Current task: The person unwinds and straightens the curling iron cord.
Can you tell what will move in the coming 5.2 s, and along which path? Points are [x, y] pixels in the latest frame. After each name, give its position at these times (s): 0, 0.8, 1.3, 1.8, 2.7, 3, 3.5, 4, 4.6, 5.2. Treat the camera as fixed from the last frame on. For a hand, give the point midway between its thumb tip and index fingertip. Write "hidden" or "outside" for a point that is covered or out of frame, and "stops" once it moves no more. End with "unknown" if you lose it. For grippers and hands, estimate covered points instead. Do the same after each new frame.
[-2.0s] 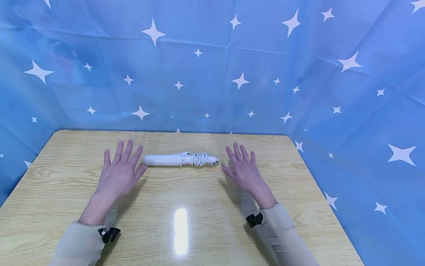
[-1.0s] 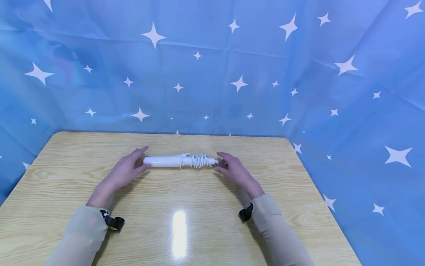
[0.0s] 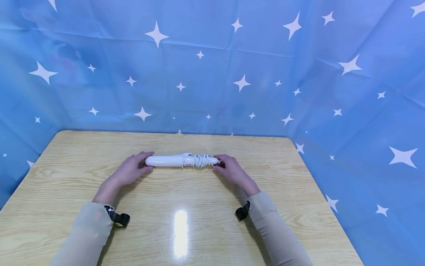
white curling iron with cord: [183, 160] [182, 161] [184, 159] [186, 154] [183, 151] [183, 151] [182, 151] [181, 152] [180, 152] [179, 155]
left hand: [158, 160] [158, 160] [158, 161] [158, 154] [158, 149] [158, 149] [157, 148] [154, 148] [154, 149] [152, 151]
right hand: [218, 162] [218, 167] [225, 162] [230, 159] [232, 156] [232, 156] [232, 156] [231, 158] stops

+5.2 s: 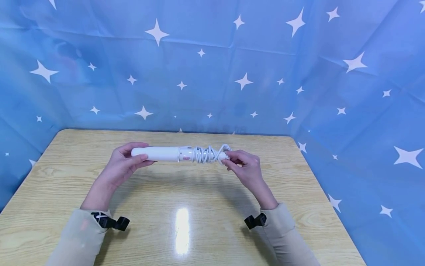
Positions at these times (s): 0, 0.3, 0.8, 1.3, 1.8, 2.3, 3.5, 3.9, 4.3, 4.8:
white curling iron with cord: [179, 154] [179, 153] [179, 153] [178, 154] [177, 155] [175, 151] [170, 147] [171, 149] stops
left hand: [153, 151] [152, 151] [152, 151] [151, 153] [149, 153] [147, 151] [141, 148] [143, 149] stops
right hand: [229, 158] [231, 156] [233, 156] [233, 154] [228, 157] [233, 163] [241, 168] [239, 166] [231, 160] [230, 150]

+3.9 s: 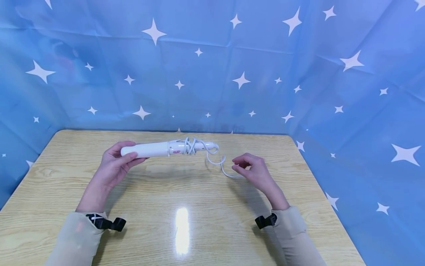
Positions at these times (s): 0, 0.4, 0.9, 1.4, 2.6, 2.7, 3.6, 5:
right hand: [237, 165] [230, 159] [228, 149] [223, 152] [249, 163] [251, 161] [239, 157] [221, 153]

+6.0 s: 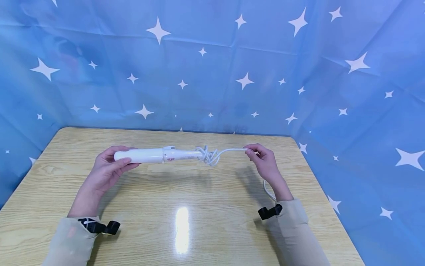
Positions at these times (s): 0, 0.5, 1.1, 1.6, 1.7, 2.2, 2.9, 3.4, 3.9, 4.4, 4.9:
white curling iron with cord: [164, 155] [160, 151] [156, 143] [157, 145] [158, 145] [159, 147] [160, 150] [160, 152] [153, 149] [150, 146] [150, 146]
left hand: [135, 154] [131, 152] [126, 149] [126, 149] [126, 149] [128, 150] [129, 151] [130, 151] [121, 148] [117, 147] [118, 147]
right hand: [252, 149] [254, 153] [252, 161] [253, 158] [252, 157] [240, 153] [226, 162] [235, 161] [246, 158] [249, 158] [246, 160]

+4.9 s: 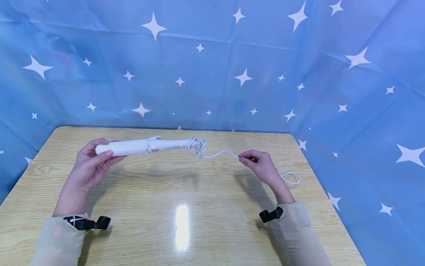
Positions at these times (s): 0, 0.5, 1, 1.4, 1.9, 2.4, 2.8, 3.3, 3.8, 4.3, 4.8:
white curling iron with cord: [147, 146] [147, 145] [149, 146] [148, 147] [150, 149] [149, 150] [149, 152] [141, 144] [138, 142] [140, 143] [141, 145]
left hand: [114, 147] [114, 147] [116, 147] [115, 148] [117, 148] [117, 149] [117, 150] [107, 145] [103, 146] [105, 147] [107, 147]
right hand: [245, 158] [239, 159] [223, 149] [216, 149] [215, 155] [220, 162] [231, 158] [243, 154] [245, 155] [237, 159] [226, 162]

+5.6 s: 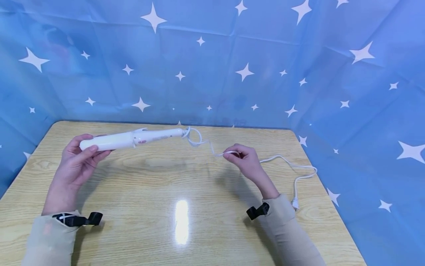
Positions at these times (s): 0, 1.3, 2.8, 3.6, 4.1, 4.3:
right hand: [230, 154] [238, 145] [213, 158] [222, 150] [230, 151] [233, 152]

